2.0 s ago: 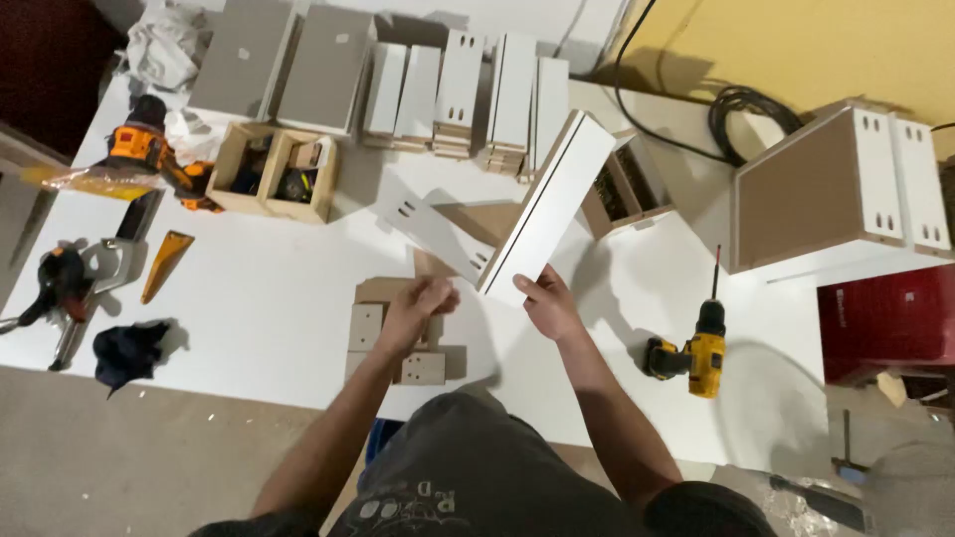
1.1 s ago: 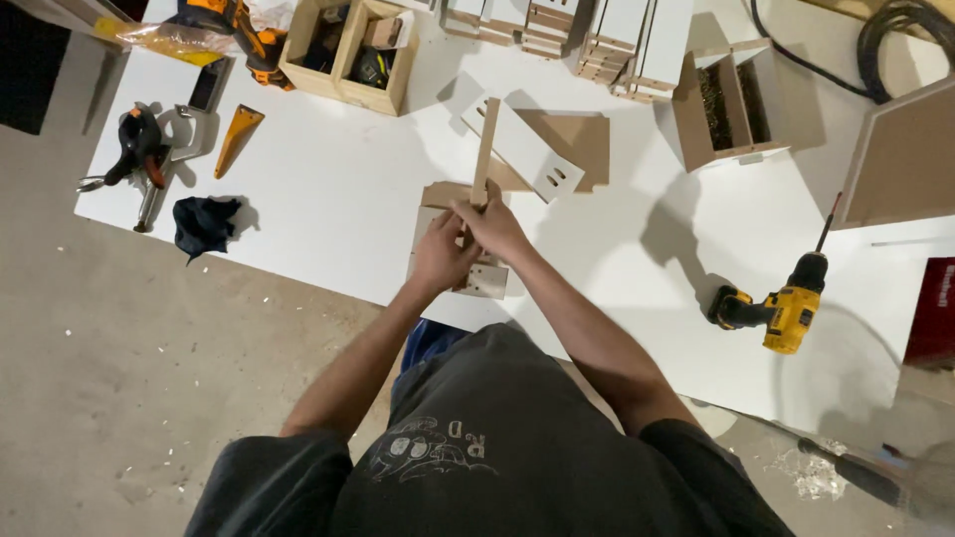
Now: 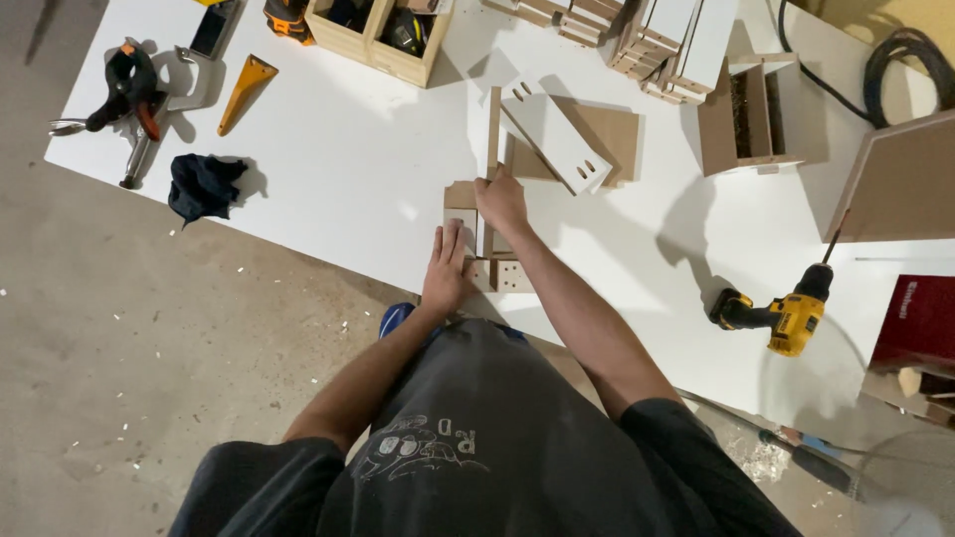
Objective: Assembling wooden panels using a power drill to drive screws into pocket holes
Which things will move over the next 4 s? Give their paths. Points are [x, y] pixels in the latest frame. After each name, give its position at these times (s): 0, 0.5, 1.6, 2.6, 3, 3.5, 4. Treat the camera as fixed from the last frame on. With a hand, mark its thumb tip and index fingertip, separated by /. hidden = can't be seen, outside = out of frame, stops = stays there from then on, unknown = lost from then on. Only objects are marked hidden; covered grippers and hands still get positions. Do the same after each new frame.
long white grooved panel: [489, 172] [510, 159] [510, 160] [493, 172] [491, 174] [495, 172] [493, 185]
left hand: [470, 265]/[462, 229] [476, 265]/[466, 245] [423, 250]/[414, 254] [474, 295]/[464, 240] [474, 297]/[464, 241] [490, 257]/[453, 219] [497, 259]/[449, 216]
right hand: [480, 180]/[497, 168] [501, 163]/[505, 166] [506, 169]/[512, 170] [482, 189]/[500, 175] [486, 187]/[502, 177] [486, 189]/[499, 185] [541, 164]/[577, 109]

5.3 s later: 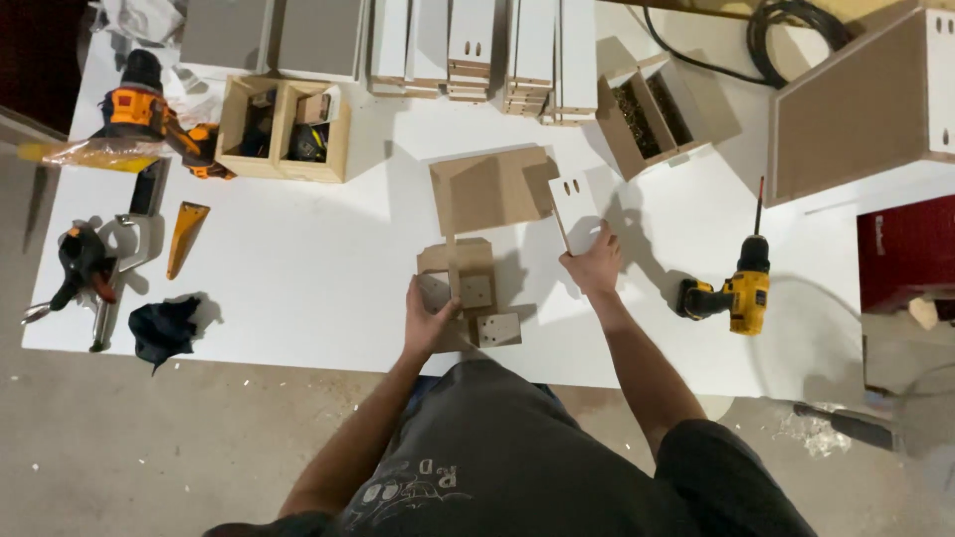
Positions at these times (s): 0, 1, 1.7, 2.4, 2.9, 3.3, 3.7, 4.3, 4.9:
white grooved panel with pocket holes: [472, 27] [472, 27] [476, 1] [490, 31] [492, 295] [440, 287] [383, 288] [446, 265] [527, 263]
narrow white panel with pocket holes: [579, 221] [598, 227] [592, 235] [592, 235] [592, 235] [598, 226] [587, 242] [637, 232] [640, 238]
left hand: [461, 299]/[412, 274] [422, 298]/[403, 279] [425, 280]/[409, 268] [419, 281]/[406, 268] [428, 284]/[431, 271] [428, 292]/[423, 289] [372, 302]/[370, 302] [434, 282]/[427, 277] [526, 280]/[518, 265]
right hand: [569, 258]/[605, 222] [576, 195]/[611, 171] [445, 44]/[488, 22] [501, 72]/[496, 57] [521, 327]/[513, 302] [570, 247]/[618, 212] [569, 271]/[609, 238] [614, 251]/[659, 235] [538, 285]/[539, 264]

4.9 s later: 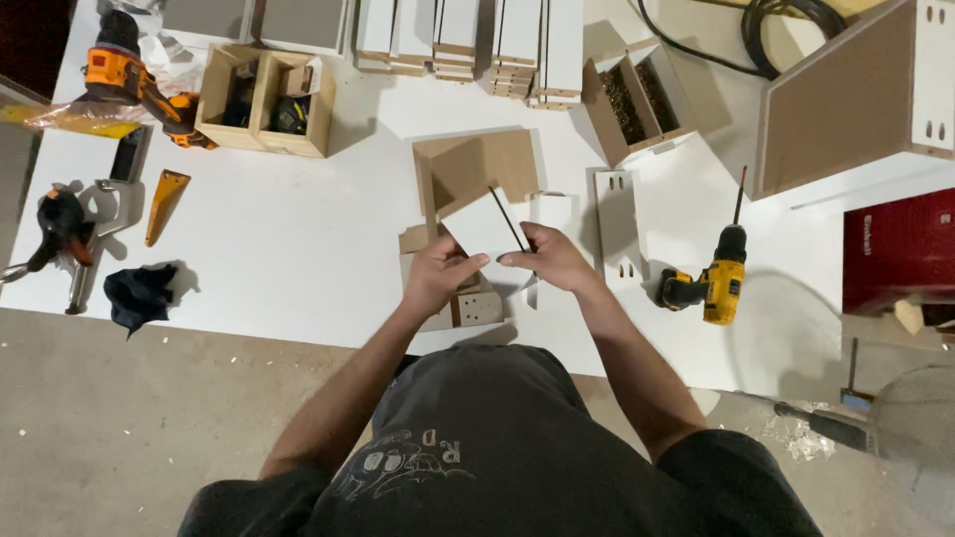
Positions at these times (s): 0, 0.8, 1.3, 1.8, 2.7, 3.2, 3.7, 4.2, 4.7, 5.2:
white grooved panel with pocket holes: [489, 239] [484, 255] [513, 281] stops
left hand: [486, 256]/[480, 240] [448, 245]/[454, 241] [432, 286]/[440, 270] [431, 287]/[438, 271] [446, 286]/[435, 287] [448, 292]/[436, 292] [449, 291]/[433, 298] [449, 294]/[432, 303] [445, 305]/[434, 259] [453, 297]/[444, 282]
right hand: [499, 261]/[503, 241] [525, 261]/[525, 243] [516, 288]/[513, 276] [510, 289]/[507, 278] [471, 295]/[466, 279] [474, 293]/[457, 279] [471, 290]/[465, 284] [472, 295]/[470, 288] [496, 298]/[491, 275] [513, 289]/[516, 275]

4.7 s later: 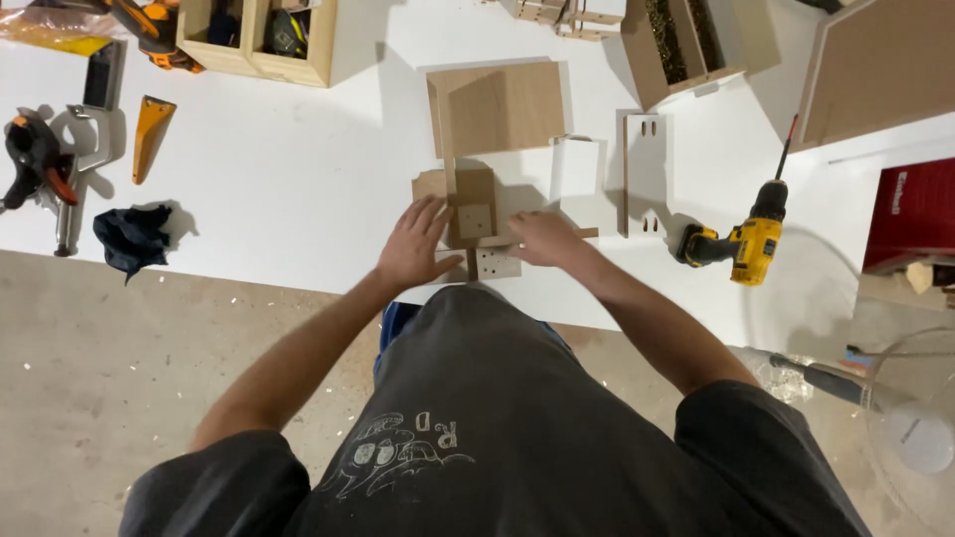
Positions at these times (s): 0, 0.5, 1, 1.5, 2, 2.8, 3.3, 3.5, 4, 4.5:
yellow and black cordless drill: [757, 243] [757, 243] [757, 243] [757, 243] [757, 243] [757, 243] [757, 243] [757, 243] [765, 240] [734, 339]
single small screw: hidden hidden hidden hidden hidden hidden [596, 226] [600, 235] [559, 241] [549, 274]
small bunch of screws: hidden hidden hidden hidden [670, 50] [606, 182] [616, 192] stops
left hand: [462, 259]/[452, 209] [470, 249]/[460, 233] [472, 238]/[474, 225] [483, 286]/[477, 260] [506, 259]/[507, 237] [550, 242]/[561, 221] [598, 225]/[595, 220] [606, 240]/[605, 233] [555, 240]/[547, 235] [546, 287]/[546, 275]
right hand: [514, 251]/[508, 227] [531, 242]/[534, 226] [628, 169]/[633, 163] [663, 55]/[652, 47] [664, 50]/[661, 45] [608, 185]/[607, 177] [589, 231]/[596, 229] [600, 263]/[610, 249] [728, 226]/[737, 230] [665, 338]/[673, 357]

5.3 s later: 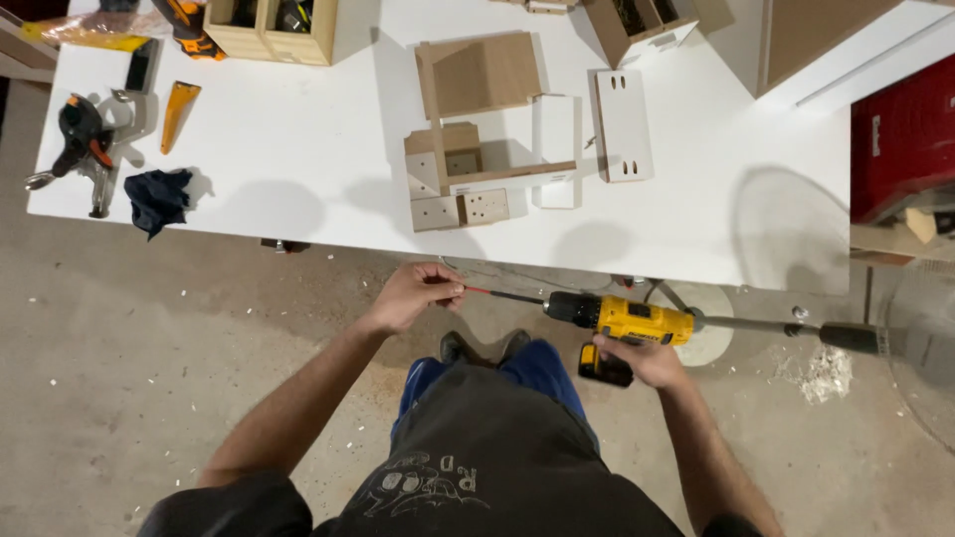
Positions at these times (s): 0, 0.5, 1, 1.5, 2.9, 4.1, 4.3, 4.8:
yellow and black cordless drill: [627, 318] [632, 250] [602, 220] [602, 200] [590, 195] [587, 184] stops
single small screw: [460, 286] [482, 233] [471, 214] [476, 194] [480, 194] hidden hidden hidden
left hand: [461, 289]/[463, 285] [489, 180]/[475, 166] [494, 185]/[467, 182] stops
right hand: [596, 338]/[608, 358] [594, 280]/[601, 300] [569, 256]/[571, 258] [565, 234]/[567, 238] [559, 228]/[558, 233] stops

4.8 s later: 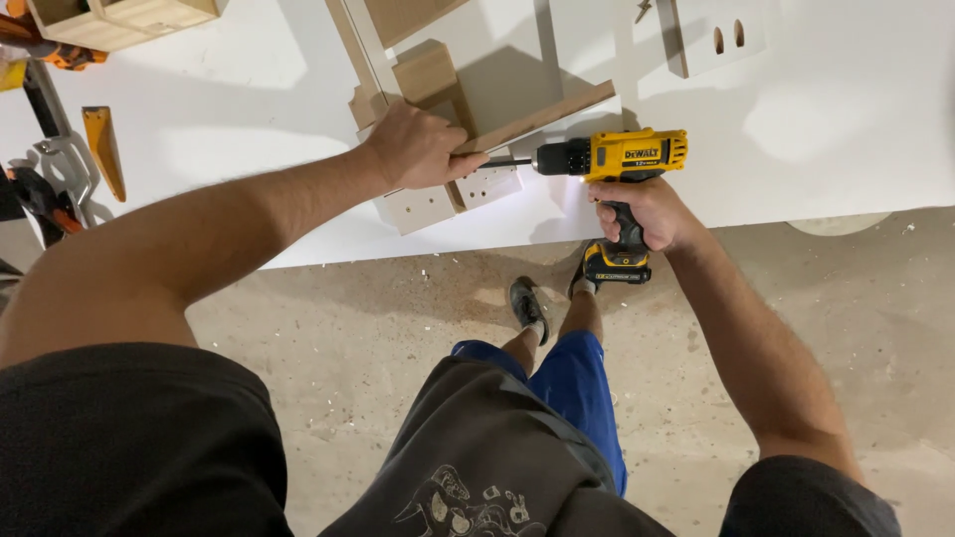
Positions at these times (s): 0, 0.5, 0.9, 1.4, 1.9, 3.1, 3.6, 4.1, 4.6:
white grooved panel with pocket holes: [528, 125] [529, 124] [529, 124] [527, 129] [525, 132] [521, 211] [521, 211] [523, 108] [509, 118]
yellow and black cordless drill: [621, 155] [618, 154] [617, 155] [615, 158] [651, 198] [642, 409] [694, 364] [810, 208] [889, 110]
left hand: [483, 157]/[439, 158] [480, 163]/[445, 157] [480, 162]/[446, 159] [480, 167]/[444, 160] [477, 168]/[441, 159] [597, 414]/[614, 402] [565, 366]/[595, 313] [450, 166]/[435, 142] [446, 168]/[429, 143]
right hand: [590, 191]/[595, 195] [584, 188]/[590, 201] [583, 189]/[591, 199] [580, 192]/[587, 199] [611, 224]/[621, 235] [622, 408]/[629, 369] [654, 368]/[668, 345] [765, 209]/[774, 206] [836, 107]/[840, 112]

